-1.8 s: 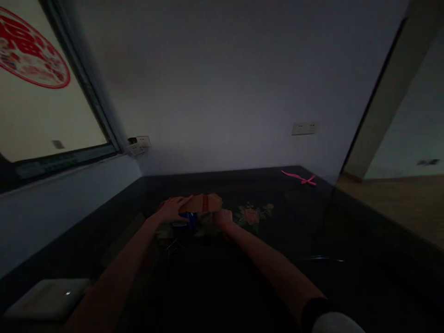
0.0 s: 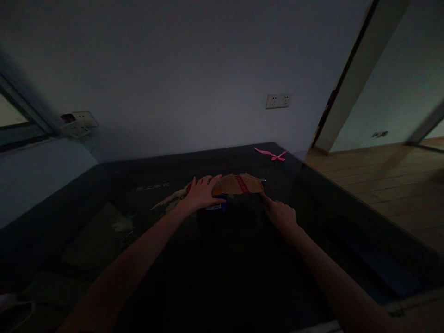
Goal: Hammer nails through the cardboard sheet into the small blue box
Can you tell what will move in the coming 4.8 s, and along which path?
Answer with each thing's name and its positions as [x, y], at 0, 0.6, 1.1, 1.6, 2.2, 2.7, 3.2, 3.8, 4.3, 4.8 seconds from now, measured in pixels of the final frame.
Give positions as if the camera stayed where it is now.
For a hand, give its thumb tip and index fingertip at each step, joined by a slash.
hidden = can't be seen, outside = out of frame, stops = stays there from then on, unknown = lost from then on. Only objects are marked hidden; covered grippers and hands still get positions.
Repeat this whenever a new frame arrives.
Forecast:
hammer with wooden handle: [266, 197] [266, 198] [267, 200] [267, 201] [266, 201] [271, 210] stops
left hand: [224, 201]/[221, 175] [134, 231]/[137, 220] [160, 246]/[169, 227] [224, 257]/[238, 235] [206, 240]/[213, 227] [208, 249]/[216, 234] [208, 247]/[217, 235] [209, 251]/[219, 242] [206, 230]/[217, 221] [215, 202]/[212, 185]
right hand: [264, 206]/[262, 194] [269, 209]/[264, 196] [270, 210]/[265, 196] [270, 212]/[265, 197] [263, 214]/[263, 205] [230, 250]/[221, 240] [230, 249]/[221, 240] [232, 249]/[222, 239] [233, 250]/[222, 239] [231, 247]/[222, 235]

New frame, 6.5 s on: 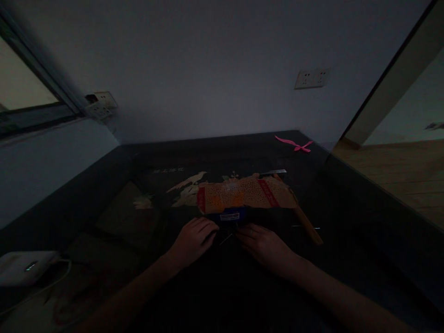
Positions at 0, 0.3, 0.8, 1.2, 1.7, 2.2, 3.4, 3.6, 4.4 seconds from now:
hammer with wooden handle: [297, 208] [297, 208] [297, 208] [297, 208] hidden hidden [300, 208] [299, 202] [298, 185]
thin metal nail: hidden hidden hidden [216, 225] [215, 227] [214, 227] [212, 182] [216, 182] [218, 185]
left hand: [214, 234]/[220, 231] [210, 232]/[215, 226] [209, 229]/[211, 230] [208, 225]/[210, 224] [209, 225]/[211, 224] [209, 228]/[211, 224] [209, 183]/[208, 177] [214, 183]/[213, 178] [217, 186]/[219, 183]
right hand: [243, 245]/[233, 237] [253, 235]/[244, 235] [297, 202]/[295, 202] [297, 196]/[293, 190] [263, 208]/[259, 195] [263, 207]/[259, 196] [293, 205]/[296, 204] [297, 204]/[300, 201] [302, 196]/[302, 185]

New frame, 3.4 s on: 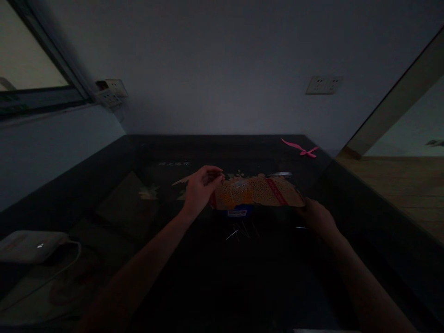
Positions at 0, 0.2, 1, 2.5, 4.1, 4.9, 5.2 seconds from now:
hammer with wooden handle: [303, 210] [303, 205] [304, 188] [251, 183] [252, 189] [253, 187] [254, 184]
left hand: [222, 178]/[220, 172] [225, 178]/[224, 174] [227, 182]/[229, 179] [226, 184]/[227, 184] stops
right hand: [298, 207]/[299, 206] [301, 207]/[304, 204] [307, 199]/[307, 188] [255, 203]/[255, 200] [259, 210]/[255, 207] [259, 207]/[256, 204] [259, 204]/[257, 203]

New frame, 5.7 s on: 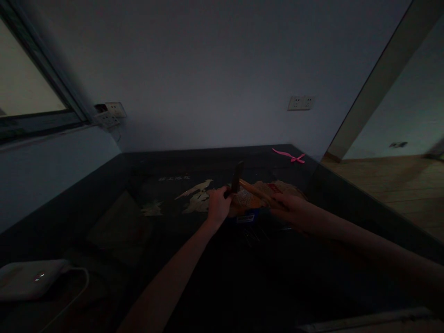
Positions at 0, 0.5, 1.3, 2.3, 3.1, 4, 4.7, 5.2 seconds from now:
hammer with wooden handle: [259, 193] [293, 198] [295, 201] [290, 204] [290, 203] [288, 204] [283, 204] [282, 184]
thin metal nail: hidden [244, 241] hidden [249, 204] [245, 199] [240, 191] stops
left hand: [234, 192]/[234, 192] [234, 189]/[234, 180] [240, 240]/[239, 243] [250, 205]/[248, 205] [248, 202]/[244, 191] [239, 188]/[237, 188] [238, 191]/[237, 190] [237, 192]/[237, 191]
right hand: [270, 209]/[268, 209] [295, 215]/[287, 211] [297, 214]/[289, 210] [288, 215]/[281, 210] [288, 215]/[281, 209] [287, 215]/[279, 209] [281, 215]/[275, 209] [283, 201]/[276, 192]

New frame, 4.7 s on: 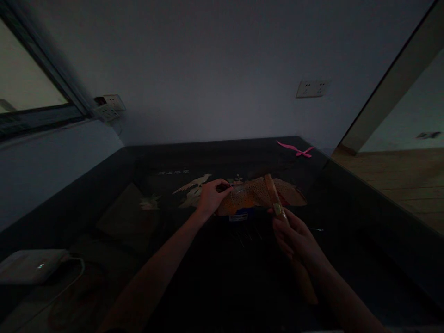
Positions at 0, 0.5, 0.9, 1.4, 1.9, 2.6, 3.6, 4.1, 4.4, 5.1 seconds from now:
hammer with wooden handle: [277, 206] [272, 186] [261, 189] [259, 193] [260, 197] [259, 195] [260, 195] [261, 193] [265, 199] [278, 202]
left hand: [231, 189]/[230, 187] [231, 190]/[231, 188] [232, 190]/[232, 189] [232, 191]/[231, 190] [231, 191]/[231, 190] [232, 190]/[231, 189] [232, 190]/[232, 190] [232, 190]/[232, 190] [232, 191]/[232, 190] [229, 186]/[229, 179]
right hand: [273, 218]/[269, 210] [272, 205]/[266, 194] [265, 208]/[260, 207] [266, 212]/[259, 209] [267, 213]/[261, 211] [266, 213]/[261, 213] [268, 216]/[261, 211] [266, 214]/[262, 213] [265, 219]/[261, 215] [273, 218]/[270, 208]

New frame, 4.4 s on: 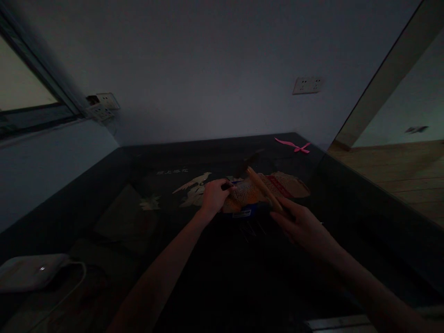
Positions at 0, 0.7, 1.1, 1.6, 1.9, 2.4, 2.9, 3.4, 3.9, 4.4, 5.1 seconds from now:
hammer with wooden handle: [268, 194] [281, 198] [281, 197] [284, 195] [283, 195] [279, 198] [278, 200] [278, 196] [266, 189] [267, 188] [265, 192]
thin metal nail: hidden hidden hidden hidden [245, 239] [238, 180] [238, 184] [237, 186] hidden hidden hidden
left hand: [234, 188]/[233, 187] [231, 184]/[231, 176] [246, 241]/[249, 243] [233, 239]/[232, 239] [238, 249]/[246, 247] [236, 177]/[236, 177] [236, 184]/[237, 183] stops
right hand: [269, 214]/[265, 211] [277, 213]/[273, 204] [279, 213]/[274, 204] [280, 211]/[277, 205] [280, 211]/[277, 203] [276, 214]/[273, 208] [275, 215]/[271, 209] [275, 210]/[270, 204] [275, 207]/[266, 204] [275, 208]/[268, 208] [273, 209]/[267, 208]

